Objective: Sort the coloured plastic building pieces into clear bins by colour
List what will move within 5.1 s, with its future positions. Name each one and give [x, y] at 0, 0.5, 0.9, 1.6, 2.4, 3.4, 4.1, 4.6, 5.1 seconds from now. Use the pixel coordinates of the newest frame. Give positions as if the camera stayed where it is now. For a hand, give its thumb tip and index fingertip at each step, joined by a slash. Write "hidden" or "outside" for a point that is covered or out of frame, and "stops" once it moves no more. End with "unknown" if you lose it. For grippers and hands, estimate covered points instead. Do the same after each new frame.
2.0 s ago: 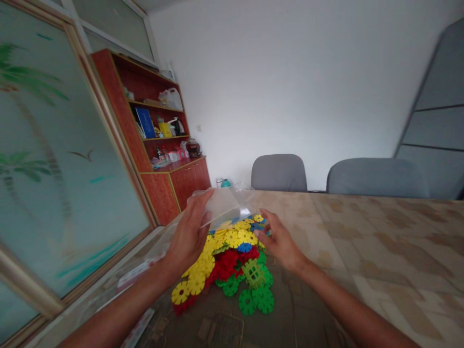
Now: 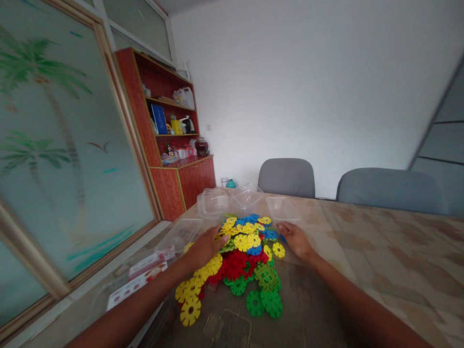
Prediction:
pile of coloured plastic building pieces: [238, 261] [240, 260] [257, 282] [275, 317] [256, 295] [245, 296] [273, 304] [263, 299] [278, 319]
left hand: [228, 237]/[226, 229] [239, 237]/[233, 228] [266, 266]/[258, 238] outside [237, 296]/[236, 258] unknown
right hand: [275, 225]/[275, 226] [258, 223]/[257, 220] [274, 240]/[270, 243] [336, 270]/[326, 288] [244, 241]/[240, 233] [222, 237]/[219, 229] [256, 273]/[254, 274] [249, 229]/[247, 222] [257, 250]/[255, 248]

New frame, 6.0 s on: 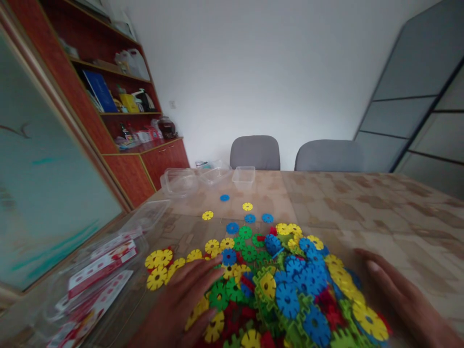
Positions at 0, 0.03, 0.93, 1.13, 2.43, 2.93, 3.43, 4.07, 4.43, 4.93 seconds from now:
pile of coloured plastic building pieces: [268, 288] [268, 288] [247, 278] [248, 278] [248, 275] [251, 286] [254, 296] [259, 288] [258, 279] [254, 274]
left hand: [210, 305]/[220, 269] [202, 299]/[209, 265] [202, 272]/[208, 244] [182, 266]/[178, 245] [237, 238]/[247, 224] unknown
right hand: [367, 267]/[352, 252] [365, 270]/[352, 254] [280, 228]/[271, 222] [276, 217]/[273, 214] [251, 240]/[237, 240] unknown

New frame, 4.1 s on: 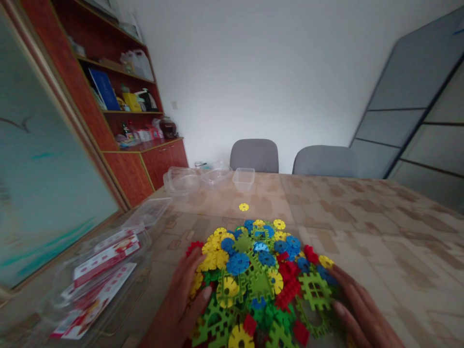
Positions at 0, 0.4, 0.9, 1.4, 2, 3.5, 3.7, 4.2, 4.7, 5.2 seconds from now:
clear plastic bin: [244, 179] [244, 179] [244, 179] [244, 179] [244, 179] [320, 205] stops
clear plastic bin: [216, 175] [216, 175] [216, 175] [216, 175] [216, 175] [216, 175] [216, 175] [215, 172] [247, 171] [264, 200]
pile of coloured plastic building pieces: [257, 282] [256, 273] [254, 269] [250, 262] [250, 250] stops
left hand: [202, 287]/[203, 259] [216, 285]/[222, 257] [211, 236]/[215, 229] [224, 227]/[228, 222] [225, 217]/[228, 207] [217, 183]/[216, 177] [211, 179]/[211, 174] [215, 180]/[215, 175] [228, 178]/[230, 180] [242, 197]/[253, 198]
right hand: [338, 307]/[331, 272] [303, 284]/[298, 255] [282, 227]/[273, 225] [246, 205]/[241, 208] [245, 196]/[244, 193] [343, 217]/[338, 207] [339, 212]/[330, 204] [275, 205]/[266, 207] [282, 194]/[277, 183] [282, 209]/[280, 213]

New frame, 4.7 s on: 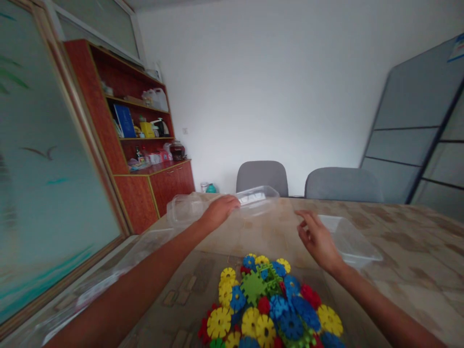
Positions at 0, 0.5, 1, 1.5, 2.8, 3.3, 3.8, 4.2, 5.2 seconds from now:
clear plastic bin: [257, 201] [279, 237] [300, 238] stops
clear plastic bin: [212, 202] [212, 202] [221, 202] [247, 198] [293, 213] stops
clear plastic bin: [186, 207] [186, 207] [186, 207] [186, 207] [186, 207] [186, 208] [185, 207] [209, 196] [250, 234]
clear plastic bin: hidden hidden hidden hidden hidden hidden [183, 223] [183, 223] [205, 207]
left hand: [236, 208]/[238, 210] [252, 230]/[265, 232] [222, 213]/[219, 208] [236, 210]/[235, 205] [283, 222]/[283, 217] [203, 194]/[202, 186] [177, 199]/[174, 195] [194, 196]/[191, 193] [205, 216]/[203, 211]
right hand: [300, 229]/[293, 215] [301, 247]/[298, 252] [305, 251]/[299, 250] [306, 250]/[301, 256] [319, 252]/[319, 255] [300, 254]/[295, 258] [248, 255]/[243, 261] [257, 239]/[245, 231] [293, 239]/[284, 239]

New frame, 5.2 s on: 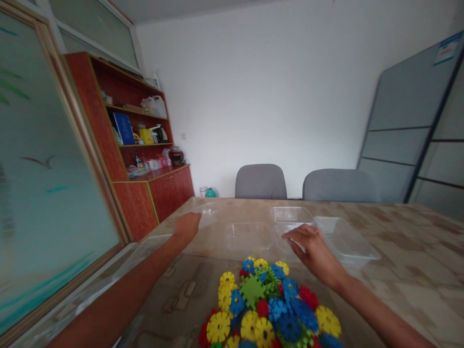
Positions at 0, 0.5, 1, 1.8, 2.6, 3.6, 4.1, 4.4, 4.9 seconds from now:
clear plastic bin: [291, 238] [291, 238] [291, 238] [291, 238] [306, 241] [308, 246] stops
clear plastic bin: [247, 238] [247, 238] [250, 236] [256, 236] [257, 236] [257, 240] stops
clear plastic bin: [204, 212] [255, 214] stops
pile of coloured plastic building pieces: [265, 307] [265, 307] [265, 307] [265, 307] [265, 307] outside outside outside outside
left hand: [204, 221]/[202, 216] [249, 216]/[248, 212] [253, 226]/[254, 221] [263, 226]/[261, 221] [264, 219]/[264, 214] unknown
right hand: [291, 241]/[282, 241] [325, 234]/[316, 234] [315, 241]/[308, 235] [329, 231]/[325, 228] [307, 226]/[302, 223] outside unknown

